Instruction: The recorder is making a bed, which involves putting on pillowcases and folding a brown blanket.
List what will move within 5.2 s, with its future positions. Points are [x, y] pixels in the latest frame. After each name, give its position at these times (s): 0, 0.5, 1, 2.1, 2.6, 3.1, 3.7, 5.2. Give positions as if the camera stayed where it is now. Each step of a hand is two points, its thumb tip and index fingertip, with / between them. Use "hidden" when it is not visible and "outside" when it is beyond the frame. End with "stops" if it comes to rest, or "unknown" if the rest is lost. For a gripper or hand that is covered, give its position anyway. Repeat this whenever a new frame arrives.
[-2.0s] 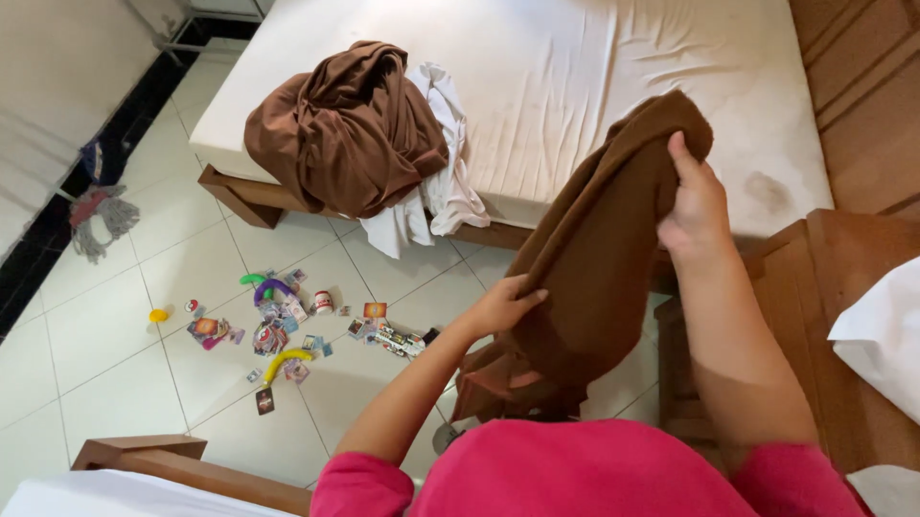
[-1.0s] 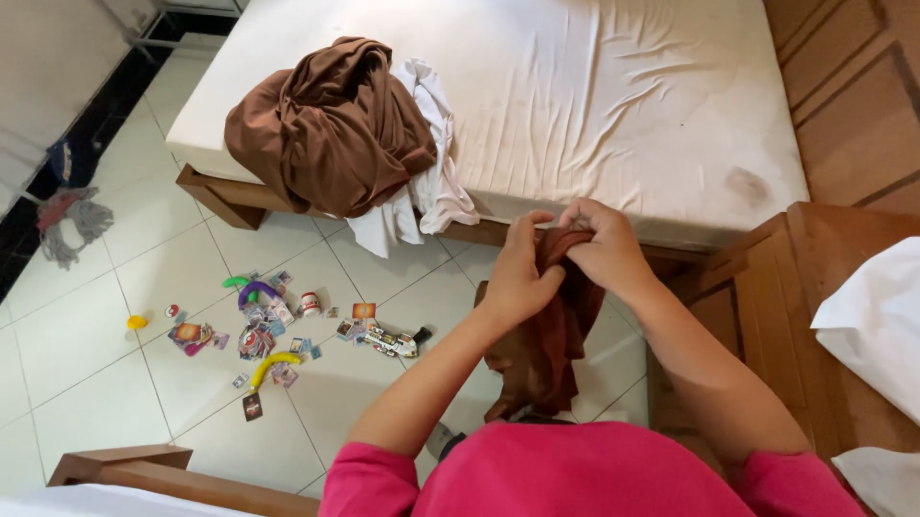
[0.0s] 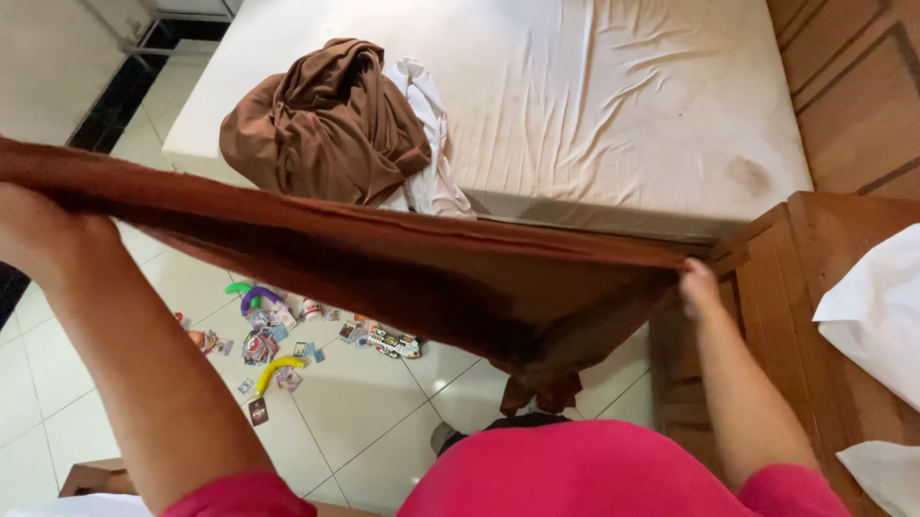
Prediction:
brown blanket with reddish trim: [446, 280] [551, 311] [471, 293] [525, 337] [574, 277] [602, 284] [602, 270] [691, 314]
left hand: outside/[13, 141] [547, 256]/[540, 202] [391, 197]/[397, 152] [603, 203]/[589, 162] [529, 259]/[538, 249] [495, 279]/[484, 266] [403, 231]/[413, 227] [458, 305]/[463, 298]
right hand: [682, 270]/[676, 253] [561, 219]/[564, 199] [568, 343]/[563, 330] [545, 237]/[539, 209] [658, 184]/[653, 164] [785, 177]/[783, 167] unknown

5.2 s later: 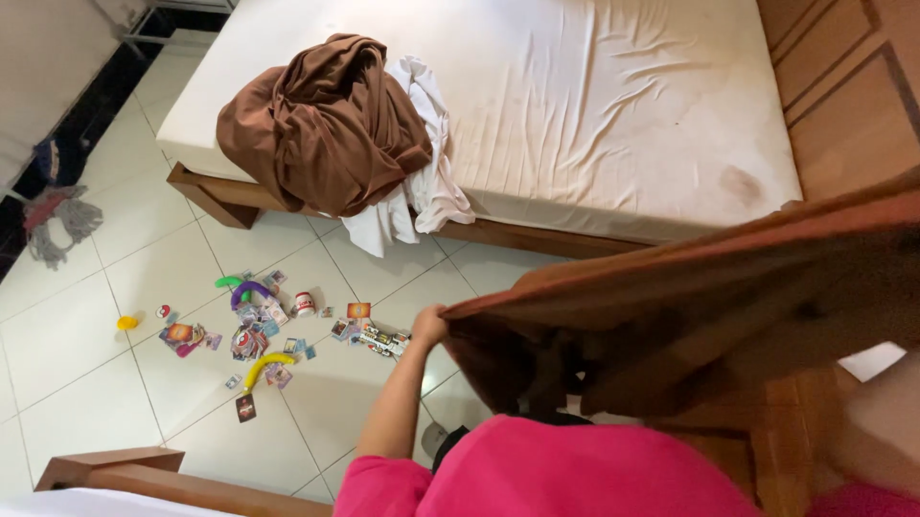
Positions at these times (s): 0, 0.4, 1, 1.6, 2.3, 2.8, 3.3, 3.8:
brown blanket with reddish trim: [668, 316] [620, 276] [540, 324] [601, 281] [537, 314] [554, 304] [557, 339] [554, 344]
left hand: [444, 317]/[449, 309] [442, 242]/[451, 230] [518, 279]/[498, 275] [399, 380]/[391, 379] [283, 304]/[299, 293] [422, 260]/[431, 257] [553, 298]/[559, 293] [551, 309]/[553, 307]

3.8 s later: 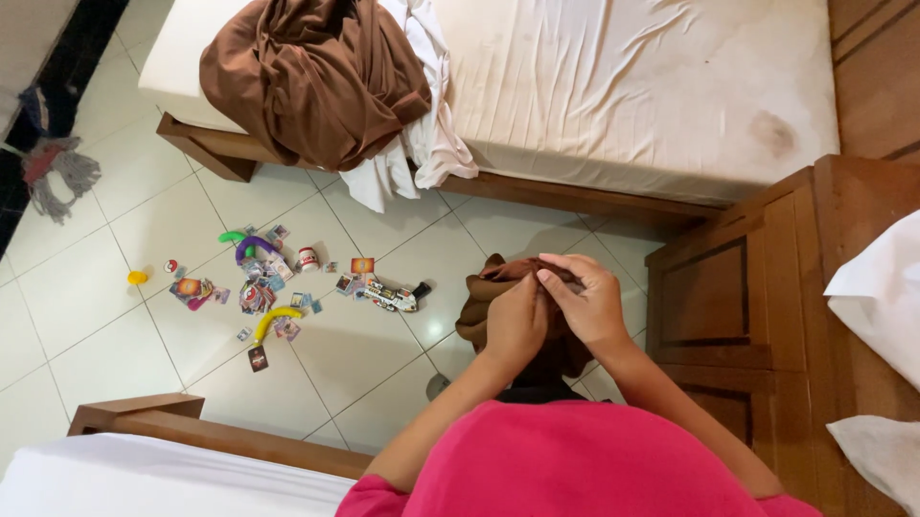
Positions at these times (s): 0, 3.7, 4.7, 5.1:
brown blanket with reddish trim: [543, 323] [455, 184] [476, 238] [483, 260]
left hand: [541, 286]/[545, 283] [172, 80]/[192, 85] [206, 198]/[221, 193] [292, 238]/[297, 229]
right hand: [546, 273]/[546, 258] outside [918, 108]/[900, 110] outside

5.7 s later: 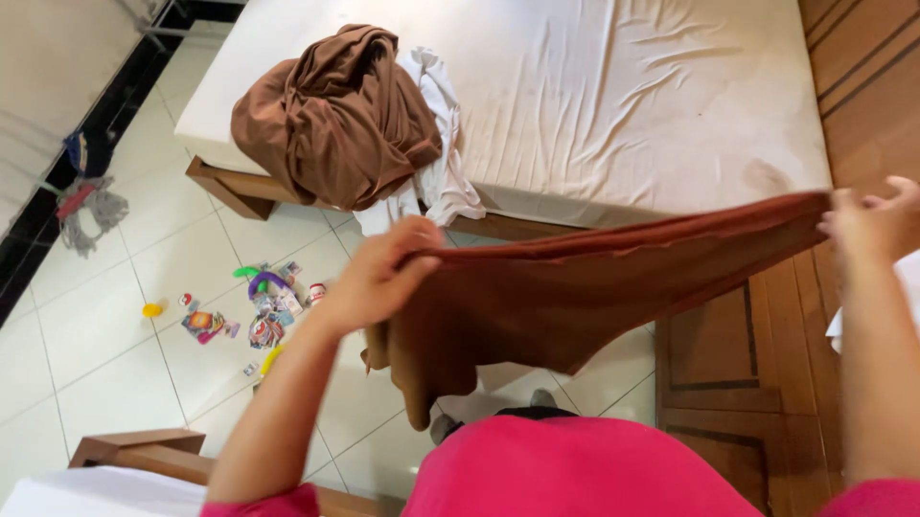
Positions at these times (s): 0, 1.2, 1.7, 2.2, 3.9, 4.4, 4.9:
brown blanket with reddish trim: [532, 294] [482, 339] [568, 261] [596, 278] [639, 314] [649, 298] [618, 287]
left hand: [434, 262]/[437, 241] [497, 310]/[507, 272] [425, 227]/[433, 209] [441, 270]/[446, 248] [431, 274]/[422, 257] [431, 304]/[433, 299] [425, 338]/[425, 322]
right hand: [837, 194]/[877, 175] [567, 288]/[559, 270] [873, 159]/[859, 156] unknown

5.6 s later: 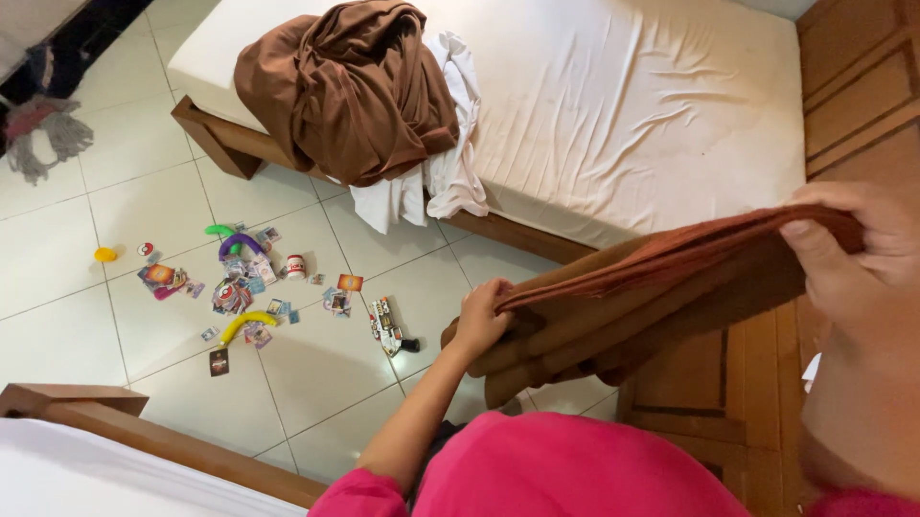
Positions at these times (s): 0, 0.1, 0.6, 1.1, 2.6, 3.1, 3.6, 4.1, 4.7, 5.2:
brown blanket with reddish trim: [640, 302] [647, 303] [668, 300] [670, 235] [641, 246] [606, 211] [641, 242] [591, 310] [587, 327] [575, 321]
left hand: [506, 311]/[508, 288] [516, 310]/[518, 287] [490, 258]/[499, 243] [578, 120]/[588, 92] [377, 250]/[392, 232] [297, 205]/[304, 185] [262, 316]/[251, 305] [567, 305]/[550, 285] [517, 309]/[514, 292] [579, 217]/[590, 218]
right hand: [792, 225]/[796, 208] [796, 234]/[798, 214] [828, 219]/[830, 202] [801, 202]/[814, 200] [775, 146]/[769, 130] unknown

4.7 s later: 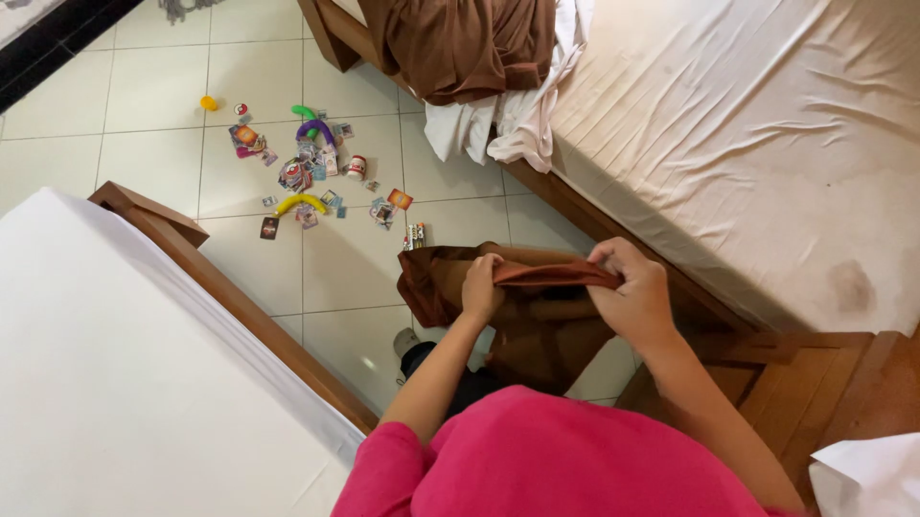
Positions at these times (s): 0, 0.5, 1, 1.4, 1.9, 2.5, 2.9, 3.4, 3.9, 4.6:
brown blanket with reddish trim: [532, 316] [509, 303] [541, 272] [444, 290] outside outside outside outside outside [286, 439]
left hand: [493, 279]/[496, 262] [514, 199]/[522, 203] [380, 207]/[387, 183] [473, 308]/[474, 287] outside outside outside outside outside [388, 330]/[393, 354]
right hand: [586, 273]/[597, 262] [557, 359]/[563, 345] [702, 225]/[697, 222] [414, 262]/[416, 231] outside outside outside outside outside outside

